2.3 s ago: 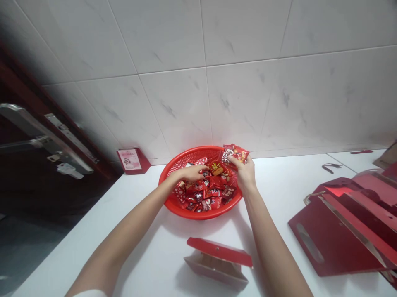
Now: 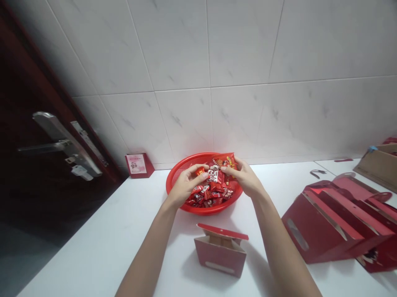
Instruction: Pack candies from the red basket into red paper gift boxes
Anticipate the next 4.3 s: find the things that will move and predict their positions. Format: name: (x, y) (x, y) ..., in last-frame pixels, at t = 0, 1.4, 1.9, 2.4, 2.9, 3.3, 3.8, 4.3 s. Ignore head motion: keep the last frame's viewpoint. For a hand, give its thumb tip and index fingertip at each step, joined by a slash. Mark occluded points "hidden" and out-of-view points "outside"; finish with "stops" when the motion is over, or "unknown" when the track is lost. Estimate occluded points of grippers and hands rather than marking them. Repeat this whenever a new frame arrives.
bunch of red snack packets: (223, 167) (223, 172) (222, 172) (218, 171) (220, 174) (214, 179) (217, 194) (219, 221)
small red and orange wrapped candies: (200, 172) (197, 178) (196, 180) (195, 174) (198, 177) (194, 179) (181, 207) (186, 278)
left hand: (210, 173)/(210, 169) (208, 181)/(204, 171) (208, 184)/(203, 174) (205, 175)/(199, 167) (209, 177)/(207, 168) (204, 173)/(201, 172) (184, 197)/(190, 193) (199, 288)/(200, 292)
right hand: (220, 167)/(219, 160) (220, 185)/(220, 162) (224, 187)/(220, 164) (213, 188)/(213, 163) (210, 186)/(214, 165) (203, 194)/(207, 168) (221, 209)/(212, 186) (219, 241)/(226, 240)

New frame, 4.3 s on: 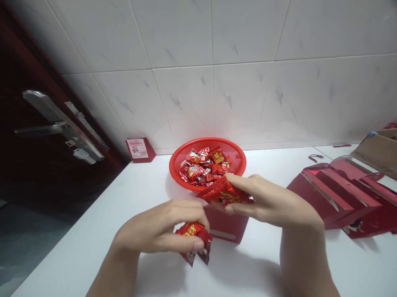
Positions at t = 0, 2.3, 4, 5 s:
red gift box with window: (226, 224) (228, 217) (227, 213) (222, 217)
bunch of red snack packets: (223, 192) (226, 183) hidden hidden
small red and orange wrapped candies: (195, 238) (206, 238) hidden (211, 180)
right hand: (224, 209)/(230, 208) (236, 188)/(232, 190) (227, 193)/(228, 199) (224, 192)/(226, 189)

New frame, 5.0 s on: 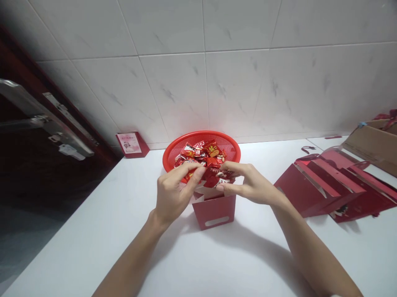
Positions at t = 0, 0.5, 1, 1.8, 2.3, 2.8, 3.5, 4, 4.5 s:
red gift box with window: (214, 208) (219, 212) (219, 211) (221, 218) (231, 227) (234, 230) (218, 213) (221, 226) (280, 201)
small red and orange wrapped candies: (203, 172) (214, 189) (212, 203) hidden hidden hidden hidden hidden hidden
left hand: (202, 170)/(204, 171) (212, 190)/(211, 201) (209, 192)/(204, 203) (213, 188)/(206, 199) (231, 185)/(224, 194) (230, 205)/(227, 209) (206, 195)/(203, 176) (214, 188)/(212, 184) (259, 196)/(249, 176)
right hand: (216, 184)/(218, 181) (219, 196)/(225, 195) (219, 198)/(210, 204) (220, 198)/(218, 209) (226, 202)/(225, 199) (226, 206)/(218, 199) (226, 193)/(218, 173) (239, 192)/(232, 188) (283, 203)/(276, 191)

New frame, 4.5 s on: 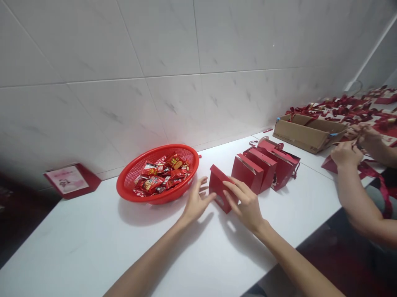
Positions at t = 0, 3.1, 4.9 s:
red gift box with window: (222, 189) (235, 174) (235, 174)
red gift box with pink picture: (71, 181) (110, 220) (166, 221)
left hand: (216, 192)/(208, 178) (92, 194)/(93, 202) (151, 172)/(151, 178)
right hand: (228, 190)/(222, 183) (149, 263)/(161, 235) unknown

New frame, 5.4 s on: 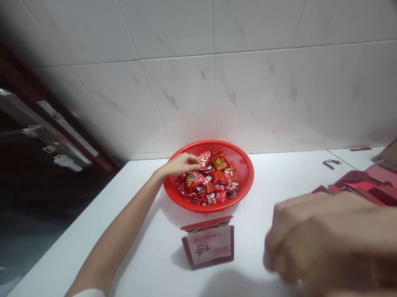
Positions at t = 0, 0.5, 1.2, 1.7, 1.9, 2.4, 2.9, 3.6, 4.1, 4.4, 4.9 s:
gold wrapped candy: hidden hidden (217, 152) (219, 155) (219, 155) (224, 169) hidden hidden hidden hidden hidden
left hand: (203, 167)/(203, 169) (221, 177)/(221, 177) (215, 154)/(220, 154) (223, 162)/(222, 159) (220, 161)/(216, 161) (209, 165)/(211, 168) (208, 180)/(206, 178) (207, 173)/(213, 170) (210, 184)/(205, 179) (208, 178)/(207, 175) (220, 161)/(218, 157)
right hand: (298, 248)/(303, 266) (242, 159)/(236, 163) (220, 164)/(218, 154) (223, 161)/(227, 161) (222, 160)/(227, 159) (226, 176)/(220, 169) (225, 172)/(220, 168) (224, 171)/(220, 168) (224, 171)/(220, 168) (224, 171)/(221, 169) (224, 165)/(223, 162)

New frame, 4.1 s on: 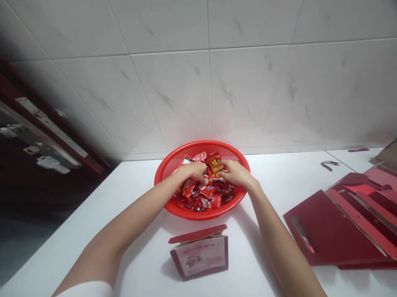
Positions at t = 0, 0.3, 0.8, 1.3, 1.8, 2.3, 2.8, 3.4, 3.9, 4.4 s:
red and white wrapped candy: hidden hidden (213, 162) (216, 168) (219, 178) hidden hidden hidden hidden hidden
white candy with red print: hidden hidden hidden hidden hidden hidden hidden (196, 167) (217, 157) (217, 156)
left hand: (206, 187)/(200, 182) (204, 181)/(202, 178) (215, 163)/(214, 159) (207, 149)/(210, 148) (194, 160)/(198, 156) (194, 165)/(197, 167) (191, 163)/(199, 161) (191, 167)/(192, 166) (218, 156)/(214, 151) (219, 162)/(217, 154)
right hand: (220, 174)/(216, 171) (220, 174)/(217, 171) (220, 167)/(219, 164) (218, 165)/(226, 169) (216, 175)/(215, 177) (217, 172)/(216, 174) (217, 171)/(216, 173) (218, 170)/(216, 171) (220, 154)/(220, 158) (220, 154)/(221, 159)

